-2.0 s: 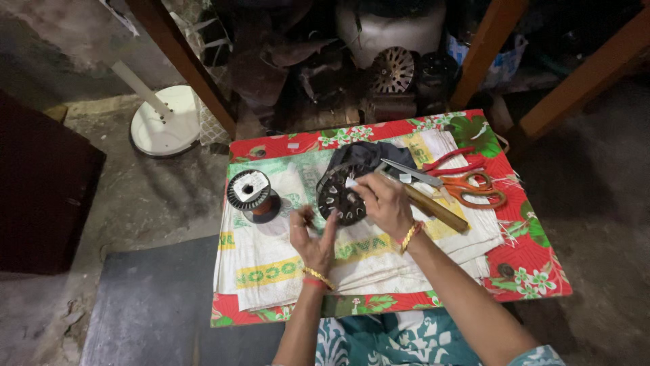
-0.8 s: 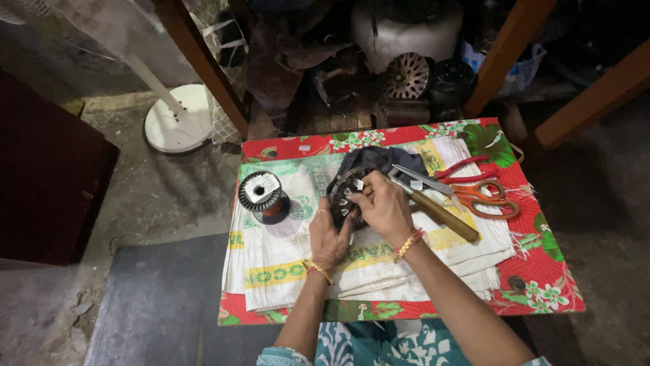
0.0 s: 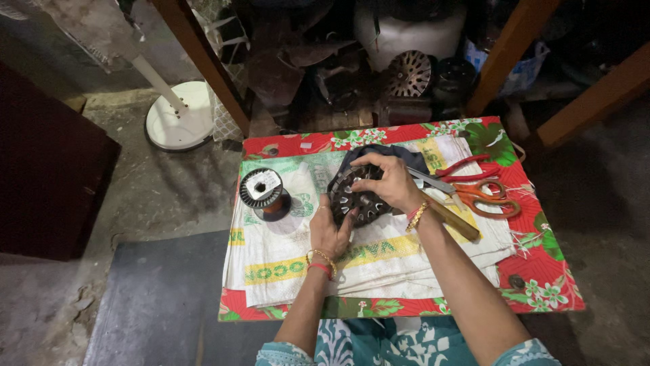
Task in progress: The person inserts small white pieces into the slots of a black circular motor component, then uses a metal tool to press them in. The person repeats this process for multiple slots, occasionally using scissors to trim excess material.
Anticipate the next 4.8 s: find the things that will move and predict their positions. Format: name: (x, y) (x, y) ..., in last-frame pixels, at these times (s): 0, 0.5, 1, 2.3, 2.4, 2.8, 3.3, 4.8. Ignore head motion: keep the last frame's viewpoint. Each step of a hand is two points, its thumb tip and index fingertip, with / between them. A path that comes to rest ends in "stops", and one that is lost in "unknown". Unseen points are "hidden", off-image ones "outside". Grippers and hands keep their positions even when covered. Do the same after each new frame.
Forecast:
left hand: (355, 210)/(334, 198) (355, 211)/(334, 198) (356, 210)/(336, 199) (354, 212)/(336, 200) (354, 212)/(334, 199) (354, 212)/(334, 193) (355, 212)/(338, 196) (345, 171)/(356, 169)
right hand: (354, 187)/(353, 166) (359, 186)/(352, 166) (358, 186)/(373, 173) (352, 187)/(367, 181) (355, 186)/(366, 182) (355, 185)/(360, 187) (358, 184)/(368, 186) (355, 181)/(365, 184)

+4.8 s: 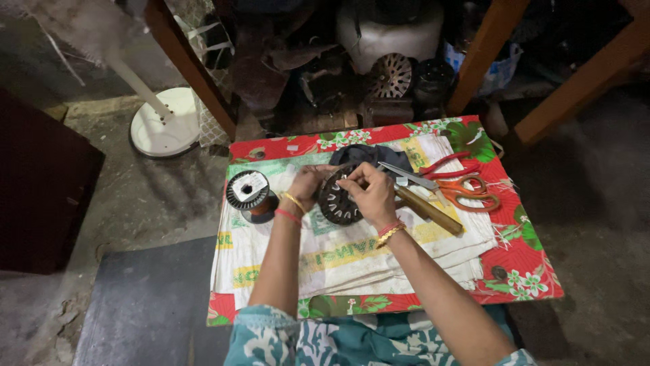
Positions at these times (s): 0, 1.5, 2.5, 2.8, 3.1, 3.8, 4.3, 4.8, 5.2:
small white insulation paper piece: (342, 178) hidden hidden hidden (332, 163) (366, 211) (383, 214) (388, 220) (386, 220)
left hand: (331, 172)/(341, 170) (348, 168)/(349, 170) (344, 172)/(347, 169) (345, 167)/(347, 171) (327, 157)/(330, 162) (361, 209)/(362, 202) (378, 219)/(380, 216) stops
right hand: (340, 182)/(350, 184) (351, 192)/(359, 177) (350, 189)/(357, 174) (351, 191)/(355, 177) (349, 190)/(355, 174) (379, 219)/(379, 210) (389, 218)/(388, 216) (399, 224)/(398, 217) (392, 221)/(398, 220)

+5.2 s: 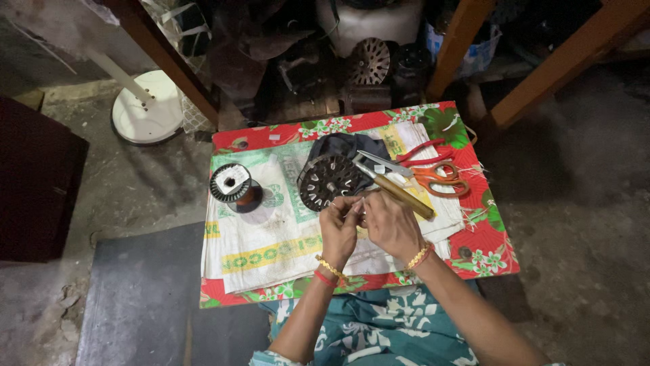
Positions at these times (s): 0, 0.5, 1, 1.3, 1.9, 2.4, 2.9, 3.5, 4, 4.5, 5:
small white insulation paper piece: (363, 204) (360, 205) (359, 203) (358, 201) (354, 203) (353, 206) (355, 209) (352, 205) (352, 202) (356, 193) (355, 184)
orange-handled scissors: (414, 173) (414, 173) (414, 173) (414, 173) (414, 173) (414, 173) (414, 173) (415, 175) (412, 186) (398, 211) (384, 219)
left hand: (359, 204)/(362, 202) (355, 205)/(358, 201) (357, 205)/(360, 200) (356, 200)/(356, 201) (347, 200)/(350, 205) (345, 203)/(345, 206) (351, 208)/(353, 210) (351, 210)/(351, 205) (352, 202)/(353, 203) (353, 191)/(354, 193) (352, 185)/(351, 178)
right hand: (368, 205)/(373, 204) (367, 203)/(369, 207) (358, 206)/(364, 208) (362, 200)/(363, 203) (361, 198)/(362, 199) (359, 199)/(360, 202) (360, 205)/(359, 206) (432, 186)/(436, 168) (434, 205)/(434, 184) (405, 252)/(403, 215) (394, 260)/(398, 215)

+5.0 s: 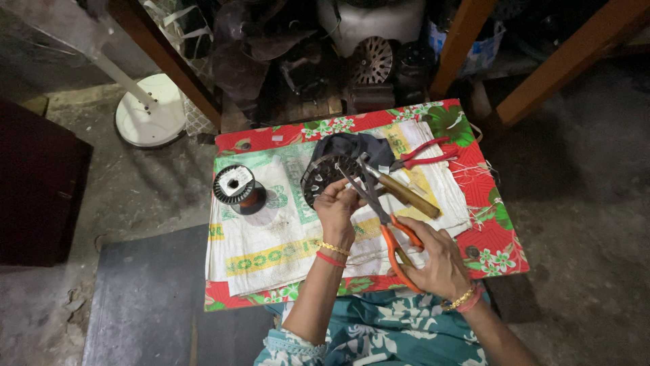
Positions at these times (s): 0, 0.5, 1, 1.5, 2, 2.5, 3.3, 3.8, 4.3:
small white insulation paper piece: (356, 185) (359, 186) (363, 186) (364, 185) (367, 184) (375, 184) (377, 194) (364, 207) (368, 221)
orange-handled scissors: (386, 221) (388, 217) (389, 215) (391, 218) (390, 217) (396, 213) (416, 188) (415, 172) (415, 172)
left hand: (354, 186)/(353, 179) (360, 188)/(361, 180) (364, 188)/(366, 180) (363, 186)/(365, 179) (366, 184)/(368, 179) (374, 183)/(375, 178) (375, 193)/(376, 190) (364, 211)/(363, 207) (364, 219)/(366, 216)
right hand: (397, 262)/(400, 217) (394, 263)/(400, 214) (387, 263)/(402, 215) (387, 257)/(401, 218) (392, 250)/(400, 217) (398, 245)/(404, 215) (410, 218)/(425, 193) (411, 196)/(411, 185) (373, 220)/(375, 218)

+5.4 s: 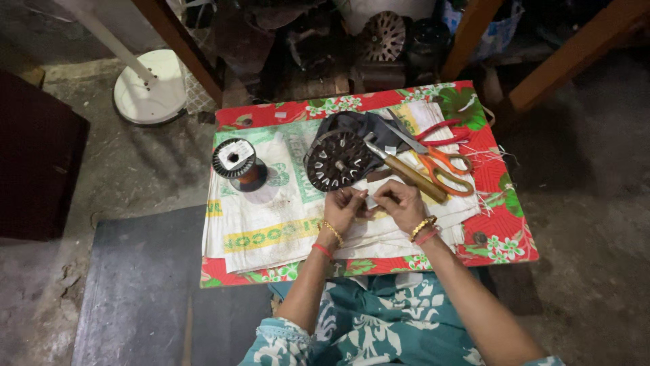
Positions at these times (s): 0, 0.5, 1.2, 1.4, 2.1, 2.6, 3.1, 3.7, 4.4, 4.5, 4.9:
right hand: (375, 199)/(377, 198) (375, 197)/(375, 195) (370, 196)/(370, 193) (370, 195)/(369, 192) (369, 188)/(370, 191) (372, 185)/(373, 188) (370, 198)/(368, 197) (370, 195)/(370, 195) (364, 199)/(369, 196) stops

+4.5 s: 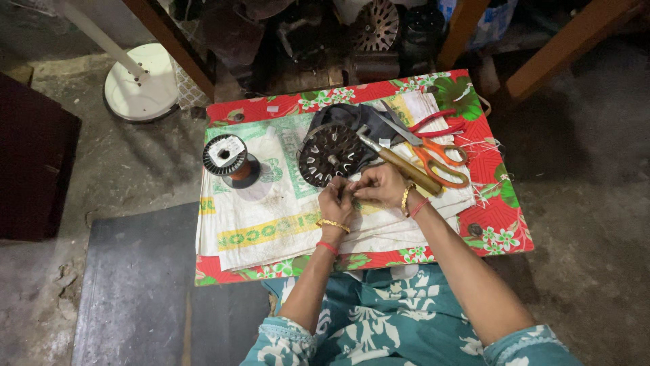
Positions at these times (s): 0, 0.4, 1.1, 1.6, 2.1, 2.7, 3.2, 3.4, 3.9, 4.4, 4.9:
orange-handled scissors: (420, 143) (420, 143) (420, 143) (420, 143) (417, 144) (441, 180) (434, 199) (428, 203) (428, 208) (428, 212) (428, 206)
left hand: (353, 184)/(351, 188) (357, 186)/(355, 189) (354, 184)/(352, 190) (361, 192)/(357, 192) (358, 207)/(357, 191) (365, 217)/(359, 199) (362, 222)/(362, 194) (360, 221)/(362, 196) (361, 218)/(362, 197) (364, 218)/(364, 198) (365, 215)/(365, 201)
right hand: (357, 194)/(362, 191) (360, 197)/(362, 192) (358, 194)/(366, 192) (373, 197)/(374, 190) (395, 134)/(393, 116) (390, 159)/(400, 149) (376, 185)/(393, 181) (374, 192)/(390, 187) (388, 202)/(380, 193) (389, 205)/(378, 186) (381, 203)/(374, 194)

